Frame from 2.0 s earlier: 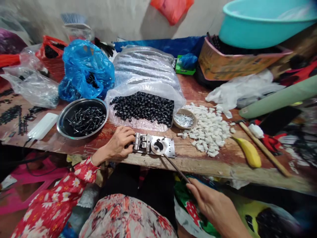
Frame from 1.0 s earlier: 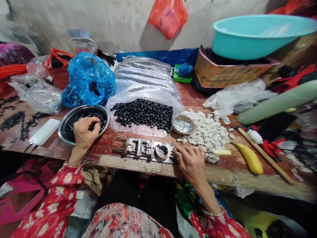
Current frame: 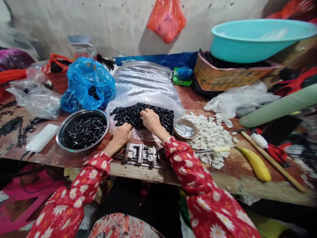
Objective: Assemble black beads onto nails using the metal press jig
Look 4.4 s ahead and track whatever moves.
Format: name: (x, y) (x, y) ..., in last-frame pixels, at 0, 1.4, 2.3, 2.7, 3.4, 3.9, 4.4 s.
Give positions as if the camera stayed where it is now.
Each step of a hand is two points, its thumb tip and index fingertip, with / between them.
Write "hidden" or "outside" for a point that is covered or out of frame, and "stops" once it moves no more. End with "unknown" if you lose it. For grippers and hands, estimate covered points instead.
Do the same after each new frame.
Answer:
left hand: (130, 130)/(131, 130) (133, 157)/(135, 158) (131, 155)/(134, 154) (132, 142)/(132, 141) (140, 128)/(140, 127) (132, 148)/(134, 147) (133, 148)/(134, 148)
right hand: (142, 117)/(141, 117) (148, 156)/(148, 158) (150, 156)/(148, 158) (153, 149)/(153, 151) (156, 132)/(155, 132) (151, 148)/(150, 151) (149, 151)/(149, 154)

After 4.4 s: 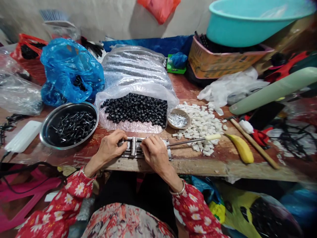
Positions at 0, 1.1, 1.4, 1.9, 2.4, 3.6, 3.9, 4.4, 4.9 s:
metal press lever with cream handle: (192, 141) (192, 141) (192, 141) (192, 141) (192, 141) (192, 141) (192, 141) (195, 150) (182, 184)
left hand: (125, 142)/(127, 141) (126, 142)/(126, 143) (125, 141)/(127, 140) (126, 141)/(126, 140) (125, 141)/(127, 140) (124, 141)/(126, 139) (124, 142)/(125, 140) (132, 148)/(133, 141) (132, 147)/(132, 144)
right hand: (142, 143)/(142, 147) (140, 141)/(142, 145) (148, 139)/(146, 139) (175, 116)/(171, 117) (178, 115)/(176, 117) (134, 146)/(134, 148) (139, 147)/(136, 149) (191, 152)/(191, 149) (183, 193)/(172, 184)

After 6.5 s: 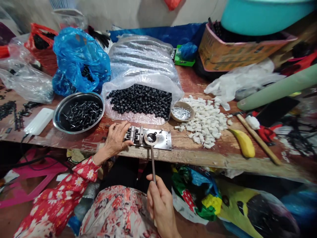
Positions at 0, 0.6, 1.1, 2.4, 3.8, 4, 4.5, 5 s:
metal press lever with cream handle: (154, 175) (156, 177) (185, 162) (193, 132) stops
left hand: (133, 143)/(131, 124) (131, 139)/(131, 127) (129, 138)/(131, 137) (126, 111)/(127, 111) (129, 133)/(132, 133) (129, 137)/(131, 136) (130, 137)/(131, 136) (130, 138)/(130, 139)
right hand: (151, 180)/(147, 178) (151, 182)/(147, 182) (188, 166)/(189, 166) (169, 128)/(165, 128) (150, 139)/(145, 138) (148, 139)/(141, 140) (145, 139)/(141, 137) (145, 139)/(143, 137)

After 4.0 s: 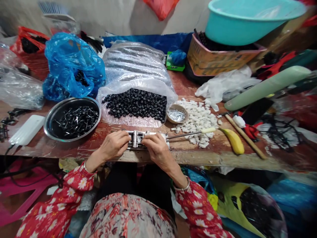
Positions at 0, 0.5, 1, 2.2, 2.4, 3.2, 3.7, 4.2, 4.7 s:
left hand: (128, 142)/(130, 141) (129, 142)/(130, 141) (128, 143)/(128, 144) (127, 123)/(130, 121) (127, 133)/(131, 132) (128, 134)/(131, 133) stops
right hand: (147, 143)/(141, 144) (144, 143)/(140, 141) (144, 143)/(141, 142) (146, 122)/(143, 121) (147, 133)/(142, 134) (142, 135)/(140, 136) (142, 134)/(140, 135) (179, 113)/(174, 111) (180, 112)/(176, 113)

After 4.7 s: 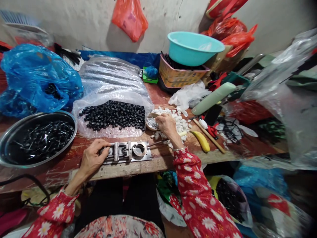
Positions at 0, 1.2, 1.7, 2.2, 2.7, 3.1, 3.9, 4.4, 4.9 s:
metal press lever with cream handle: (167, 140) (167, 140) (167, 140) (167, 140) (166, 141) (166, 172) (158, 181) (157, 183) (147, 191)
left hand: (107, 148)/(110, 147) (114, 154)/(118, 153) (112, 156)/(117, 154) (112, 158)/(118, 154) (109, 152)/(110, 148) (110, 159)/(108, 145) (109, 156)/(110, 147) (111, 161)/(110, 143) (113, 163)/(111, 143)
right hand: (157, 121)/(154, 122) (127, 148)/(123, 150) (120, 146)/(118, 148) (120, 147)/(117, 146) (156, 138)/(156, 137) (169, 178)/(164, 169) (163, 190)/(156, 186) (160, 192)/(154, 189) (146, 202)/(142, 195)

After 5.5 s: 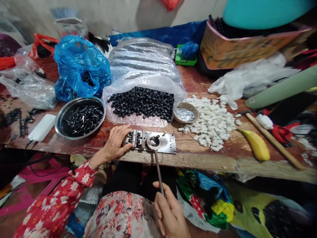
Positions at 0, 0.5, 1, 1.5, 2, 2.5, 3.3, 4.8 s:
metal press lever with cream handle: (160, 181) (193, 167) (201, 147) (196, 135) stops
left hand: (132, 144)/(133, 130) (132, 142)/(134, 141) (107, 125)/(107, 122) (75, 125)/(69, 131) (70, 125)/(73, 117) (72, 118)/(76, 114) (126, 117)/(127, 116) (126, 133)/(128, 132)
right hand: (158, 190)/(153, 184) (198, 172)/(196, 168) (179, 144)/(178, 139) (160, 128)/(158, 129) (145, 117)/(144, 119) (151, 119)/(149, 120) (150, 140)/(150, 141) (147, 138)/(146, 139)

